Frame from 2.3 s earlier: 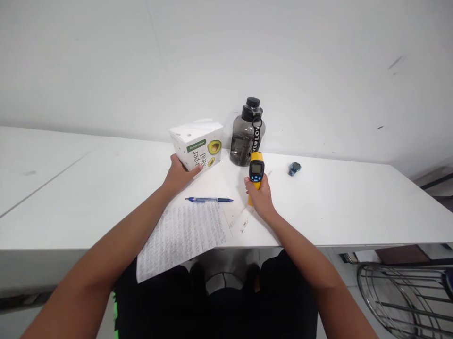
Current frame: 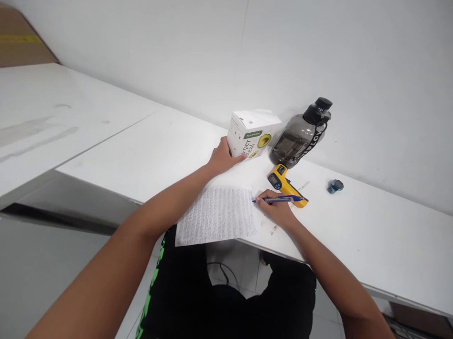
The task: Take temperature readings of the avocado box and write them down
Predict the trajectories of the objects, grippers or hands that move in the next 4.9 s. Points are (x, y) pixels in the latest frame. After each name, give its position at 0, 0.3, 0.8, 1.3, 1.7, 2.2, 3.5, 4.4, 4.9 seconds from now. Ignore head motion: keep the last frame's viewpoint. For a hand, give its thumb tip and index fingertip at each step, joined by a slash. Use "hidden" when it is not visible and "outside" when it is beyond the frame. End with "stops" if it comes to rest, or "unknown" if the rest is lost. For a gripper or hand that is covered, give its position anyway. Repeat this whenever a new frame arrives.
white avocado box: (253, 133) (253, 133) (253, 132) (253, 133) (253, 132) (253, 133) (241, 132) (259, 148) (261, 149)
blue pen: (277, 200) (277, 199) (279, 199) (278, 199) (279, 199) (285, 200) (239, 201) stops
left hand: (247, 157)/(232, 142) (246, 157)/(232, 142) (247, 157)/(232, 142) (246, 157)/(232, 142) (247, 157)/(232, 142) (247, 157)/(232, 142) (235, 136)/(224, 136) (248, 153)/(238, 143) (250, 156)/(240, 144)
right hand: (255, 199)/(258, 204) (256, 201)/(258, 204) (256, 201)/(259, 204) (257, 199)/(260, 203) (257, 199)/(261, 203) (261, 194)/(261, 197) (271, 190)/(281, 181) (279, 196)/(274, 178) (281, 195)/(275, 178)

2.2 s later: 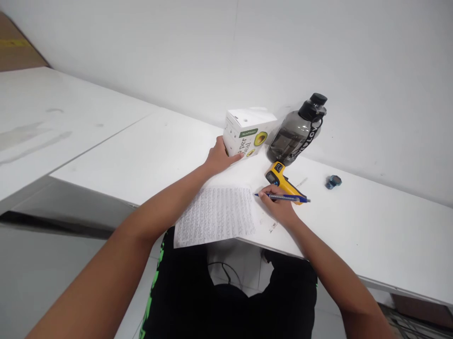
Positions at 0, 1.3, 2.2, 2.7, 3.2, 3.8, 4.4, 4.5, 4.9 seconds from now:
white avocado box: (249, 132) (236, 131) (255, 146) (257, 147) (258, 147) (236, 130) stops
yellow infrared thermometer: (282, 182) (276, 180) (280, 177) (283, 176) (282, 176) (311, 168) stops
blue pen: (282, 198) (238, 201) stops
left hand: (244, 156)/(228, 142) (231, 135)/(220, 136) (244, 152)/(234, 142) (246, 155)/(236, 143) (246, 156)/(236, 143) (235, 145)/(218, 135) (238, 152)/(220, 140) stops
right hand: (258, 193)/(259, 196) (269, 188)/(279, 179) (276, 194)/(271, 176) (278, 194)/(272, 177) (277, 193)/(273, 179) (289, 178)/(297, 175) (291, 178)/(301, 174) stops

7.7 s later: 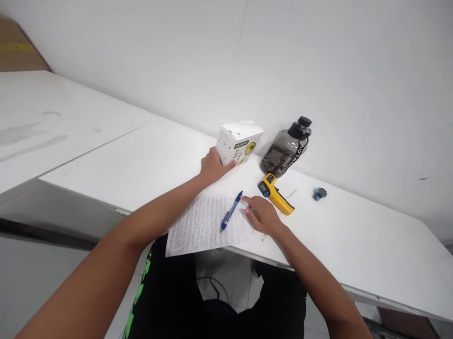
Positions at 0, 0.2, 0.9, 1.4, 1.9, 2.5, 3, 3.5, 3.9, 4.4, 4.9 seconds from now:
white avocado box: (239, 142) (241, 143) (242, 143) (247, 149) stops
blue pen: (231, 211) (233, 211) (240, 216) (266, 216) (267, 206) (267, 205) (268, 205) (268, 205) (269, 205) (275, 210) (269, 206)
right hand: (245, 209)/(238, 197) (250, 208)/(241, 202) (253, 208)/(247, 203) (246, 208)/(245, 203) (246, 207)/(248, 211) (247, 207)/(248, 211) (247, 206)/(249, 210) (248, 207)/(249, 211) (248, 207)/(251, 211) (253, 200)/(254, 199) (247, 209)/(250, 211)

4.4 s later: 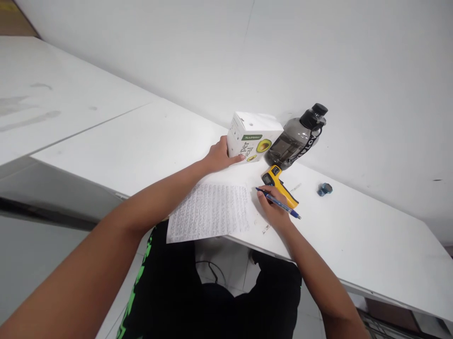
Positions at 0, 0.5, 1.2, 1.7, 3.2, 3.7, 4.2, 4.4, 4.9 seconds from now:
blue pen: (278, 203) (272, 198) (271, 198) (271, 199) (249, 197) stops
left hand: (246, 158)/(232, 143) (246, 158)/(232, 142) (245, 159)/(233, 141) (245, 159)/(233, 141) (240, 160)/(228, 140) (242, 163)/(227, 140) (243, 160)/(228, 140) (242, 155)/(229, 139) (235, 144)/(231, 139)
right hand: (257, 192)/(257, 190) (250, 200)/(252, 202) stops

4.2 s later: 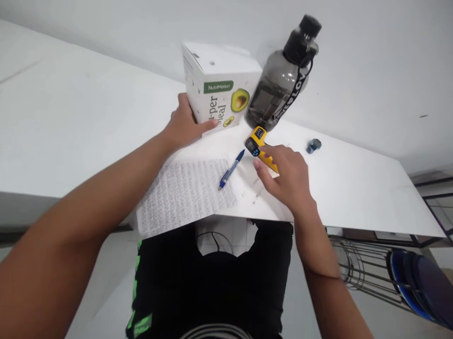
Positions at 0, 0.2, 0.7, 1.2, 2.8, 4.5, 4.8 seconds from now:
white avocado box: (220, 87) (217, 88) (223, 97) (236, 97) hidden hidden (203, 79)
yellow infrared thermometer: (260, 148) (257, 146) (264, 138) (260, 141) (284, 132) (285, 133) (288, 130)
left hand: (216, 126)/(192, 102) (213, 119)/(192, 100) (199, 104)/(194, 99) (213, 127)/(199, 96) unknown
right hand: (250, 163)/(253, 153) (247, 161)/(260, 144) (257, 154)/(261, 147) (254, 155)/(257, 142) (265, 140)/(275, 138) (268, 136)/(272, 138) (269, 142)/(276, 133)

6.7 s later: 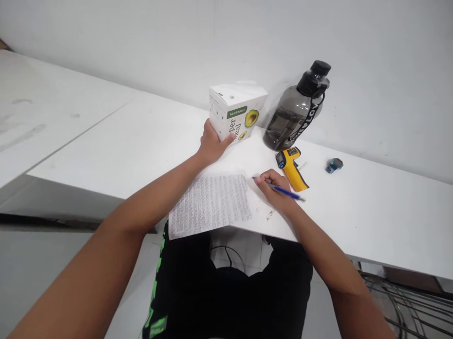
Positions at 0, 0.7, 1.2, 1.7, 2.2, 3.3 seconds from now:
blue pen: (279, 189) (272, 184) (271, 184) (272, 183) (273, 182) (261, 180)
right hand: (255, 177)/(261, 183) (248, 179)/(261, 192) (248, 179)/(260, 192) (250, 178)/(262, 191) (249, 176)/(264, 190) (265, 173)/(258, 163)

